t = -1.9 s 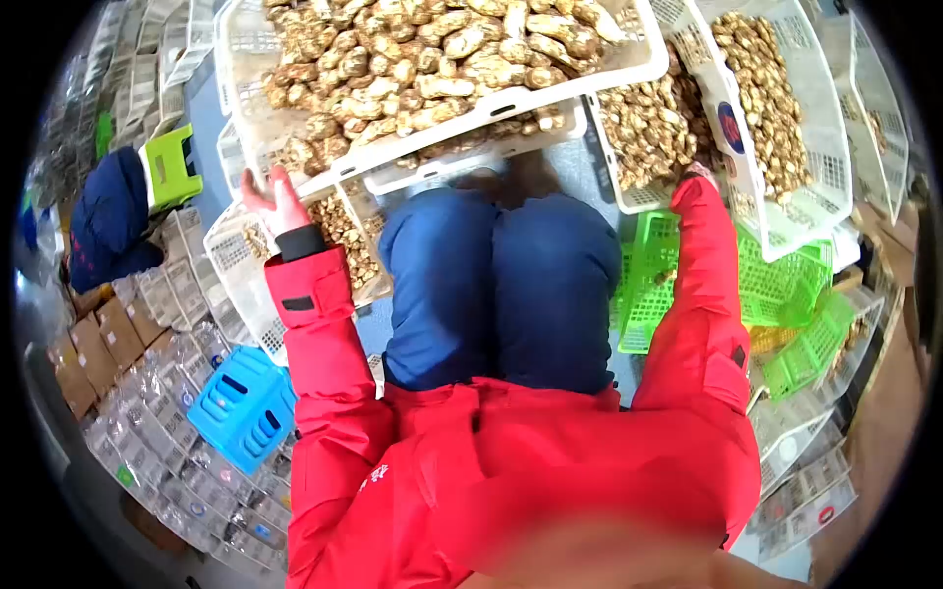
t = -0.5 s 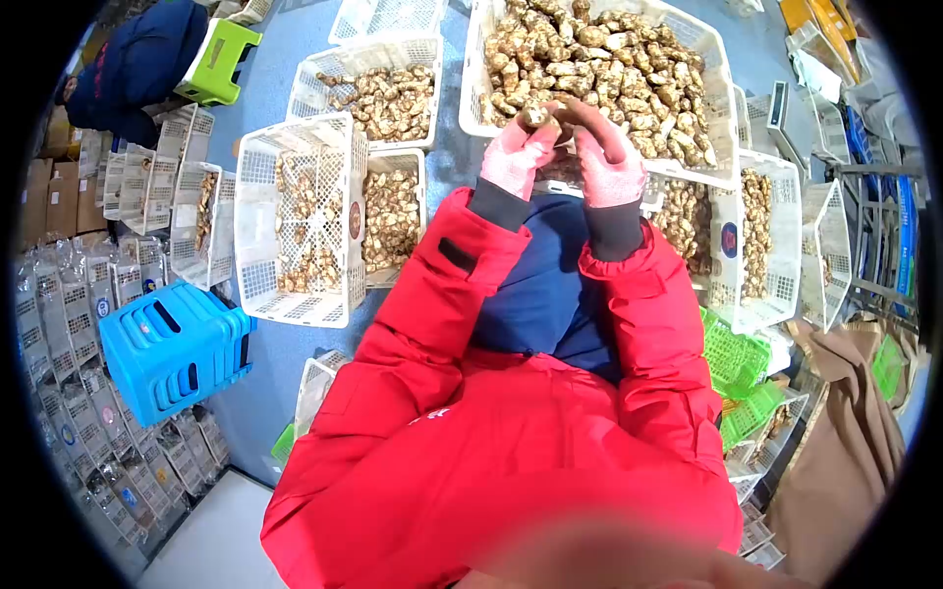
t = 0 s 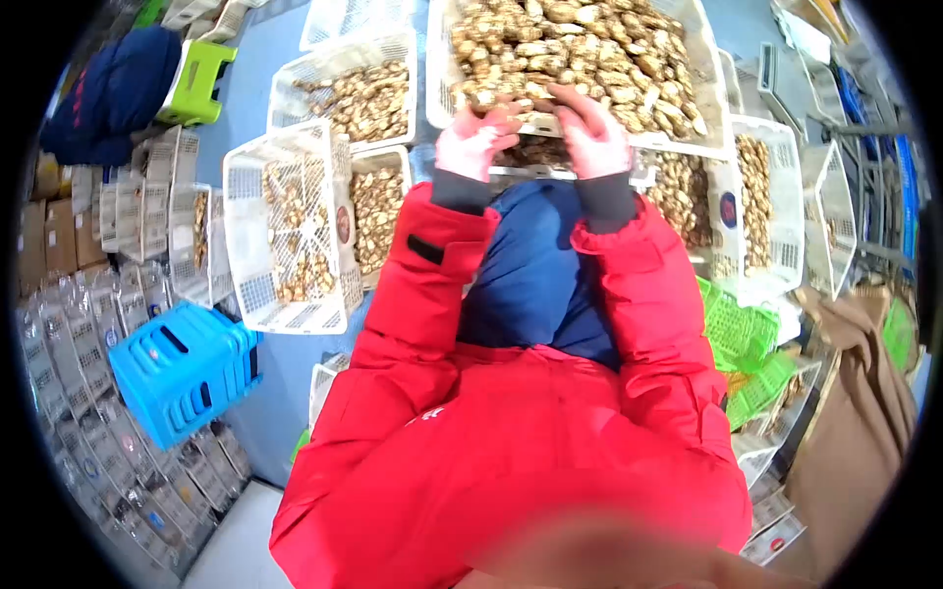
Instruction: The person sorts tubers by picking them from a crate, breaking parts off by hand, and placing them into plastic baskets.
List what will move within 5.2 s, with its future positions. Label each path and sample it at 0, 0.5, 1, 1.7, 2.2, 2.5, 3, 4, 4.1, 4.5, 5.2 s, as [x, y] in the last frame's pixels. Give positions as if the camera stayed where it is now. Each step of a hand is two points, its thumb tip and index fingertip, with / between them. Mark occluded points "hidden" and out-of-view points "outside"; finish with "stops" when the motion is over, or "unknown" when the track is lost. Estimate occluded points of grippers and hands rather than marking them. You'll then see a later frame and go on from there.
small pale-ended tuber: [536, 106] [720, 173] hidden hidden hidden hidden hidden hidden hidden hidden hidden
small brown tuber: hidden hidden [589, 51] [734, 208] hidden hidden hidden hidden hidden hidden hidden
rounded tan tuber: hidden hidden hidden hidden [550, 29] [641, 78] [725, 146] hidden hidden hidden hidden
thick cream and brown tuber: hidden hidden hidden hidden hidden hidden [541, 88] [615, 76] [625, 76] [640, 95] [598, 88]
left hand: [497, 117]/[498, 99] [557, 128]/[573, 121] [513, 116]/[537, 114] [567, 52]/[555, 29] [569, 41]/[552, 29] [609, 65]/[610, 58] [551, 92]/[547, 70] [600, 67]/[585, 47] [619, 80]/[604, 57] [630, 102]/[614, 75] [588, 96]/[600, 100]
right hand: [561, 115]/[555, 90] [709, 172]/[725, 148] [585, 49]/[591, 38] [733, 208]/[748, 189] [673, 109]/[667, 86] [641, 96]/[649, 61] [722, 156]/[730, 138] [650, 108]/[661, 72] [627, 104]/[638, 63] [644, 123]/[660, 82] [623, 125]/[633, 89]

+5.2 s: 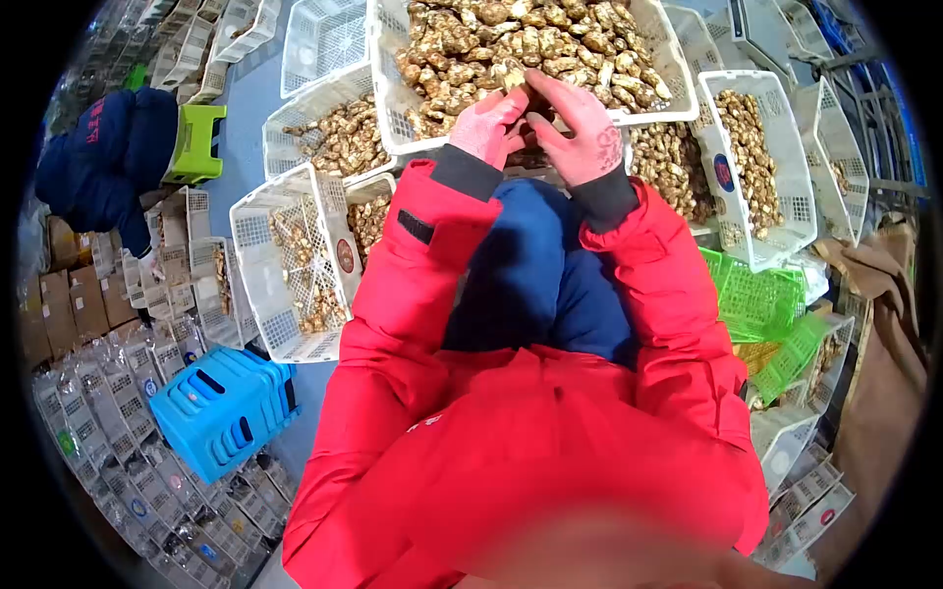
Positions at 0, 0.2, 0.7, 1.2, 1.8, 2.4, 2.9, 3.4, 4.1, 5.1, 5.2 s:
thick cream and brown tuber: [514, 82] [511, 91] [516, 100] [500, 102] [515, 98] [529, 75] [705, 121] hidden hidden hidden hidden
left hand: [510, 93]/[528, 93] [502, 102]/[506, 111] [497, 105]/[533, 109] [480, 104]/[509, 105] [494, 104]/[518, 108] [497, 109]/[525, 122] [474, 105]/[495, 111] [516, 123]/[513, 113] [504, 134]/[509, 120] stops
right hand: [546, 113]/[544, 74] [574, 99]/[573, 71] [554, 73]/[514, 66] [537, 73]/[525, 58] [529, 81]/[517, 58] [539, 98]/[527, 53] [703, 112]/[707, 100] [674, 23]/[672, 10] [573, 48]/[554, 31] [527, 61]/[534, 38] [523, 56]/[527, 38]

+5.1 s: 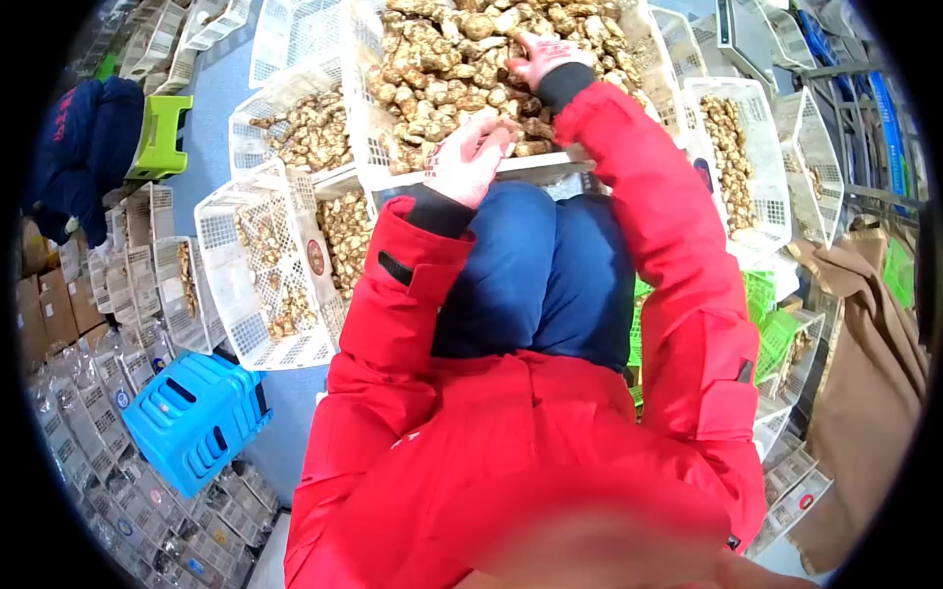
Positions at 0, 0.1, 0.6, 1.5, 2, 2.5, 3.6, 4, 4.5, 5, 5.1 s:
small tan tuber: hidden [516, 41] [578, 64] [691, 108] hidden hidden hidden hidden hidden hidden hidden
long cream and brown tuber: hidden hidden hidden hidden [512, 43] [545, 71] hidden hidden hidden hidden hidden
elongated mottled tuber: hidden hidden hidden hidden hidden hidden [541, 73] [602, 86] [555, 107] [515, 106] [515, 106]
left hand: [500, 135]/[507, 126] [494, 134]/[501, 125] [514, 132]/[521, 124] [504, 122]/[514, 117] [482, 121]/[493, 113] [514, 104]/[530, 105] [459, 112]/[487, 109] [495, 118]/[516, 116] [515, 114]/[525, 98] [498, 124]/[499, 86] [496, 124]/[500, 86]
right hand: [520, 59]/[529, 35] [515, 54]/[520, 34] [594, 70]/[577, 35] [680, 111]/[682, 91] [514, 48]/[504, 27] [571, 73]/[553, 35] [550, 81]/[539, 54] [615, 97]/[598, 66] [577, 123]/[560, 81] [556, 109]/[546, 72] [543, 112]/[534, 73]

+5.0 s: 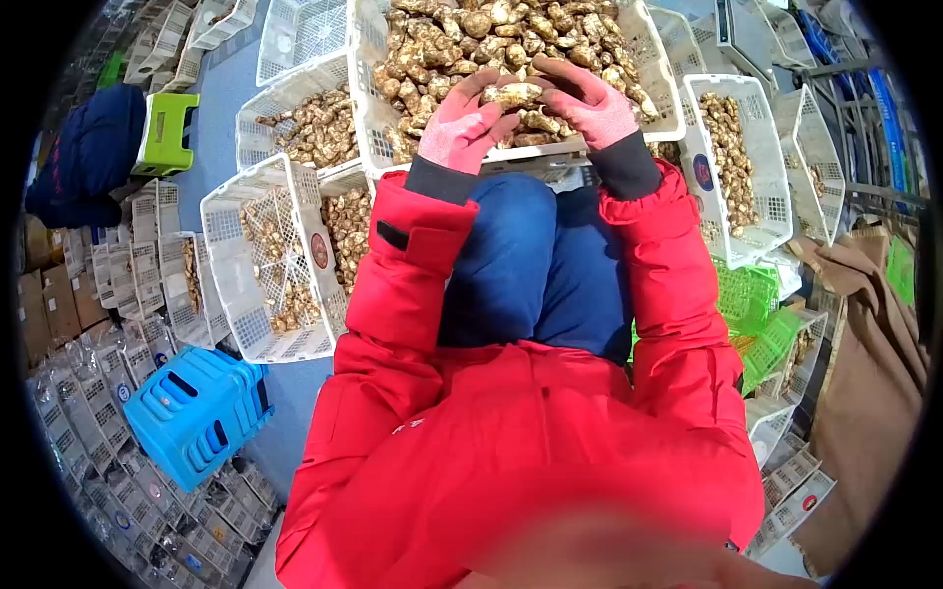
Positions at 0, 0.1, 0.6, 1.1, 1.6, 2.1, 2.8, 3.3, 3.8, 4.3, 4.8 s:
elongated mottled tuber: [513, 94] [513, 94] [679, 76] [674, 22] hidden hidden hidden hidden hidden hidden hidden
slender brown tuber: hidden hidden hidden hidden [585, 68] [695, 131] hidden hidden hidden hidden hidden
small cream tuber: hidden hidden hidden hidden hidden hidden [599, 70] [504, 113] hidden hidden hidden
small mottled tuber: hidden hidden hidden hidden hidden hidden hidden hidden hidden [478, 89] [419, 117]
left hand: [496, 110]/[497, 76] [495, 110]/[498, 76] [479, 101]/[467, 78] [477, 98]/[482, 89] [465, 101]/[477, 91] [472, 102]/[484, 92] [507, 102]/[516, 98] [493, 126]/[494, 96] [306, 192]/[302, 176] [425, 126]/[428, 111] [397, 129]/[414, 110]
right hand: [552, 96]/[542, 63] [539, 99]/[531, 63] [695, 89]/[695, 68] [661, 35]/[664, 15] [596, 70]/[578, 49] [697, 135]/[694, 105] [617, 77]/[588, 59] [538, 79]/[524, 61] [513, 95]/[508, 72] [480, 108]/[483, 92] [495, 73]/[483, 52]

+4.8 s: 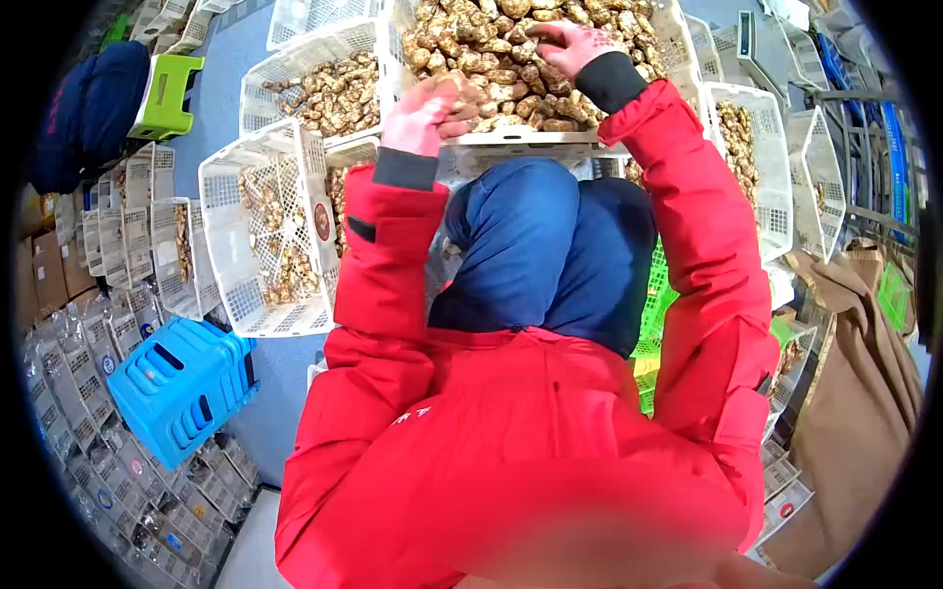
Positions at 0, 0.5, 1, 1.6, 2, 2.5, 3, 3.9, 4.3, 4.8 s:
plump oblong tuber: hidden [555, 48] [563, 72] [729, 136] hidden hidden hidden hidden hidden hidden
knobbly mottled tuber: hidden hidden hidden hidden hidden [575, 65] [621, 82] [591, 73] [581, 71] [601, 69]
left hand: [436, 98]/[452, 81] [358, 119]/[347, 105] [538, 89]/[533, 77] [467, 73]/[463, 62] [507, 82]/[508, 61] [560, 61]/[550, 54] [465, 69]/[465, 49] [566, 74]/[578, 35] [528, 58]/[559, 30] [511, 77]/[529, 54]
right hand: [537, 55]/[526, 33] [546, 64]/[537, 43] [592, 62]/[576, 27] [721, 146]/[726, 110] [706, 111]/[699, 90] [601, 85]/[595, 44] [649, 94]/[617, 58] [599, 72]/[580, 52] [584, 75]/[569, 52] [612, 75]/[603, 45]

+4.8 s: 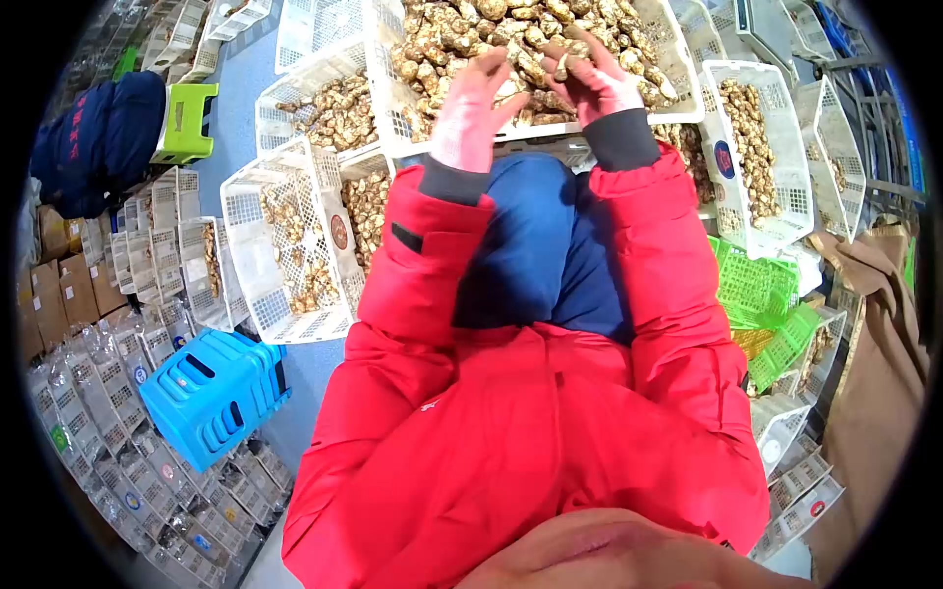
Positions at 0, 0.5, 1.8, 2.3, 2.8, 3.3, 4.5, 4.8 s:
knobbly mottled tuber: [569, 56] [526, 74] [489, 88] [493, 73] [673, 107] [675, 107] hidden hidden
thin pale tuber: hidden hidden hidden hidden hidden hidden [565, 85] [479, 113]
left hand: [468, 77]/[492, 53] [473, 94]/[474, 77] [459, 112]/[471, 90] [390, 137]/[379, 111] [367, 134]/[350, 120] [472, 111]/[472, 85] [544, 94]/[539, 80] [456, 117]/[477, 95]
right hand: [578, 60]/[570, 32] [548, 71]/[531, 50] [513, 81]/[487, 35] [506, 79]/[491, 43] [691, 112]/[676, 74] [687, 119]/[670, 73] [582, 107]/[576, 70] [557, 72]/[551, 38]

